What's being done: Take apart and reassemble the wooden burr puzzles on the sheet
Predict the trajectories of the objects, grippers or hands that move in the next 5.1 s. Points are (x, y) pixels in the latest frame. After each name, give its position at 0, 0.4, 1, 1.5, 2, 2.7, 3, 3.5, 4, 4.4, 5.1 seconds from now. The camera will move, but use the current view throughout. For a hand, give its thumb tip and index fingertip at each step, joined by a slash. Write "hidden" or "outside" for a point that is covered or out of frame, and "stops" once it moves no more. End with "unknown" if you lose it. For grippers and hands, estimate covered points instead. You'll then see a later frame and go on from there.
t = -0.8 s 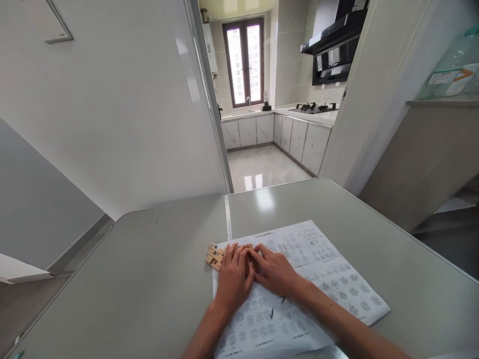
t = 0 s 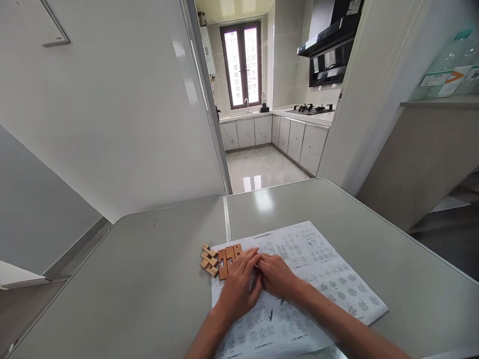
light wooden burr puzzle: (210, 260) (210, 260) (210, 260) (210, 260) (210, 260) (210, 260) (210, 260) (210, 260) (211, 253) (208, 250) (204, 252)
left hand: (257, 276)/(264, 254) (257, 275)/(265, 254) (257, 275)/(265, 254) (256, 275)/(265, 254) (261, 281)/(273, 264) (263, 280)/(274, 266) (262, 280)/(274, 266) (242, 260)/(243, 248) (218, 247)/(211, 241) (215, 246)/(208, 244) (215, 246)/(204, 242)

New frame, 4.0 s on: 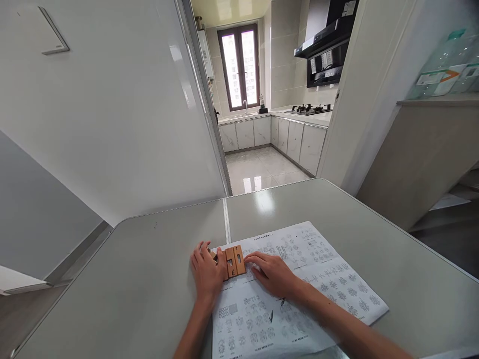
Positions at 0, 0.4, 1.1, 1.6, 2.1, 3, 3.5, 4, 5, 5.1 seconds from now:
light wooden burr puzzle: (211, 255) (208, 253) (205, 255) (259, 292) (263, 297) (264, 286) (263, 285) (261, 276) (251, 264) (251, 264)
left hand: (218, 249)/(211, 243) (215, 248)/(208, 246) (216, 248)/(204, 244) (269, 297)/(269, 275) (277, 327)/(272, 275) (270, 312)/(265, 269) (266, 306)/(261, 266) (266, 295)/(256, 259) (255, 274)/(249, 248) (255, 273)/(250, 248)
right hand: (254, 268)/(244, 265) (254, 268)/(244, 264) (255, 268)/(244, 264) (264, 247)/(260, 249) (265, 247)/(261, 249) (263, 252)/(260, 253) (280, 291)/(270, 273) (273, 274)/(271, 270) (261, 262)/(260, 262) (260, 262)/(261, 261)

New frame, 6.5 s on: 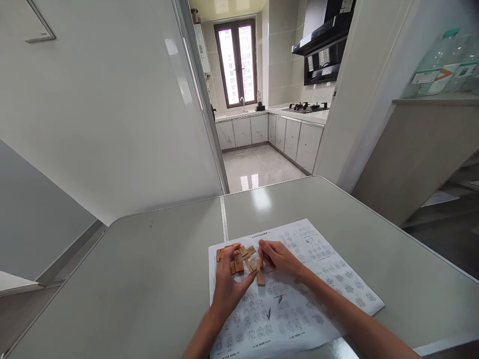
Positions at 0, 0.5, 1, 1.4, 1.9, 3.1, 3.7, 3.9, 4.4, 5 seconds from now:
light wooden burr puzzle: (246, 258) (236, 251) (237, 251) (237, 250) (241, 253) (244, 258) (247, 258) stops
light notched wooden piece: (260, 274) (260, 274) (258, 265) (258, 257) (256, 254) hidden hidden hidden hidden hidden
left hand: (254, 270)/(241, 246) (248, 261)/(232, 242) (249, 261)/(232, 243) (249, 261)/(233, 243) (249, 264)/(237, 245) (246, 265)/(243, 248) (247, 268)/(247, 251) (247, 266)/(246, 250) (255, 270)/(244, 249) (255, 272)/(239, 245)
right hand: (259, 242)/(265, 261) (265, 263)/(256, 260) (262, 267)/(258, 265) (258, 246)/(259, 257) (259, 251)/(254, 257) (251, 256)/(259, 262) (248, 265)/(255, 267) (248, 264)/(255, 267) (254, 251)/(251, 257) (254, 249)/(261, 263)

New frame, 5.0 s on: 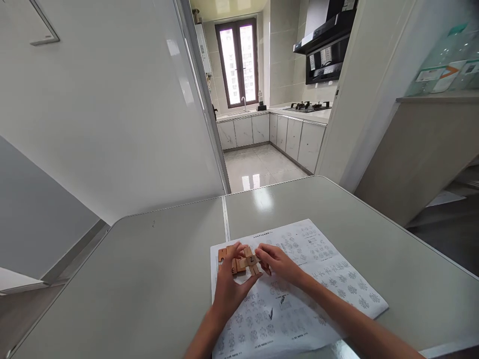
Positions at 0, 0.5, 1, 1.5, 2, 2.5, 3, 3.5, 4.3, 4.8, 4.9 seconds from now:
light wooden burr puzzle: (251, 260) (277, 224) (296, 224) stops
brown wooden piece with closed slot: hidden (239, 254) (249, 257) (252, 258) (253, 258) (253, 258) (253, 253) (255, 246) (255, 245) (252, 248) (251, 249)
brown notched wooden piece: hidden (231, 257) (241, 259) (243, 260) (243, 260) (243, 260) (244, 258) (244, 267) (245, 262) (240, 255) (239, 255)
brown notched wooden piece: (222, 256) (226, 258) (230, 260) (235, 262) (234, 264) (234, 264) (231, 271) stops
left hand: (257, 272)/(241, 244) (241, 258)/(229, 244) (251, 267)/(240, 245) (252, 268)/(241, 245) (228, 254)/(231, 257) (233, 256)/(232, 259) (245, 269)/(238, 259) (245, 273)/(251, 261) (239, 261)/(243, 267) (229, 253)/(234, 264) (229, 252)/(233, 263)
right hand: (256, 249)/(263, 263) (277, 226)/(279, 233) (292, 219)/(292, 229) (293, 220)/(290, 228) (265, 236)/(265, 240) (254, 275)/(248, 244) (253, 267)/(251, 240) (254, 257)/(257, 235) (254, 256)/(257, 235) (253, 265)/(252, 236) (253, 269)/(251, 236)

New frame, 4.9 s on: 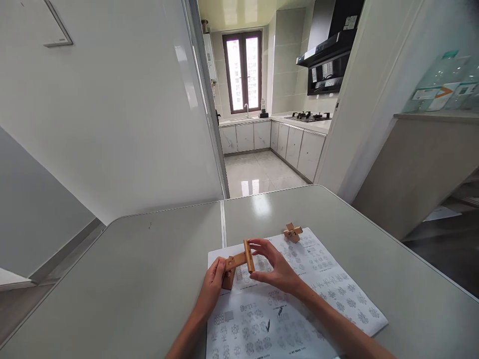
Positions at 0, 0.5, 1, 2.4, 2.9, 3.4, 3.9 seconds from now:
brown wooden piece with closed slot: (249, 256) (248, 257) (250, 256) (247, 265) (247, 266) (245, 269) (244, 271)
brown notched wooden piece: (237, 261) (236, 261) (238, 262) (236, 267) (236, 267) (239, 268) (243, 270)
right hand: (250, 276)/(250, 243) (250, 280)/(249, 243) (253, 280)/(246, 244) (247, 288)/(247, 252) (247, 291)/(246, 252) (245, 294)/(244, 255) (244, 295)/(244, 255)

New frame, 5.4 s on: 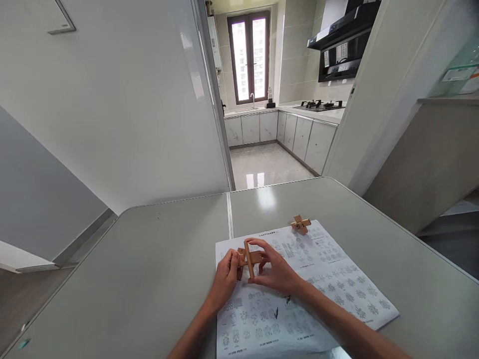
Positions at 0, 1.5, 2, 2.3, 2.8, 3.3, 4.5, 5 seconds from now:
brown wooden piece with closed slot: (249, 260) (260, 237) (262, 235) (259, 240) (254, 275) (255, 282) hidden hidden
brown notched wooden piece: (252, 258) (255, 236) (256, 234) (252, 239) (244, 287) (245, 297) (238, 268) (237, 267)
brown notched wooden piece: (240, 265) (239, 260) (235, 256) (228, 249) (234, 266) (240, 277) (247, 260) (246, 261)
left hand: (239, 252)/(239, 267) (242, 261)/(236, 261) (238, 257)/(234, 255) (228, 245)/(224, 243) (228, 247)/(231, 260) (240, 255)/(240, 264) (255, 273)/(244, 243) (255, 275)/(244, 243)
right hand: (250, 283)/(248, 245) (264, 240)/(263, 244) (266, 238)/(265, 241) (265, 240)/(263, 245) (253, 267)/(254, 275) (253, 276)/(253, 281) (255, 256)/(253, 263) (254, 259)/(253, 265)

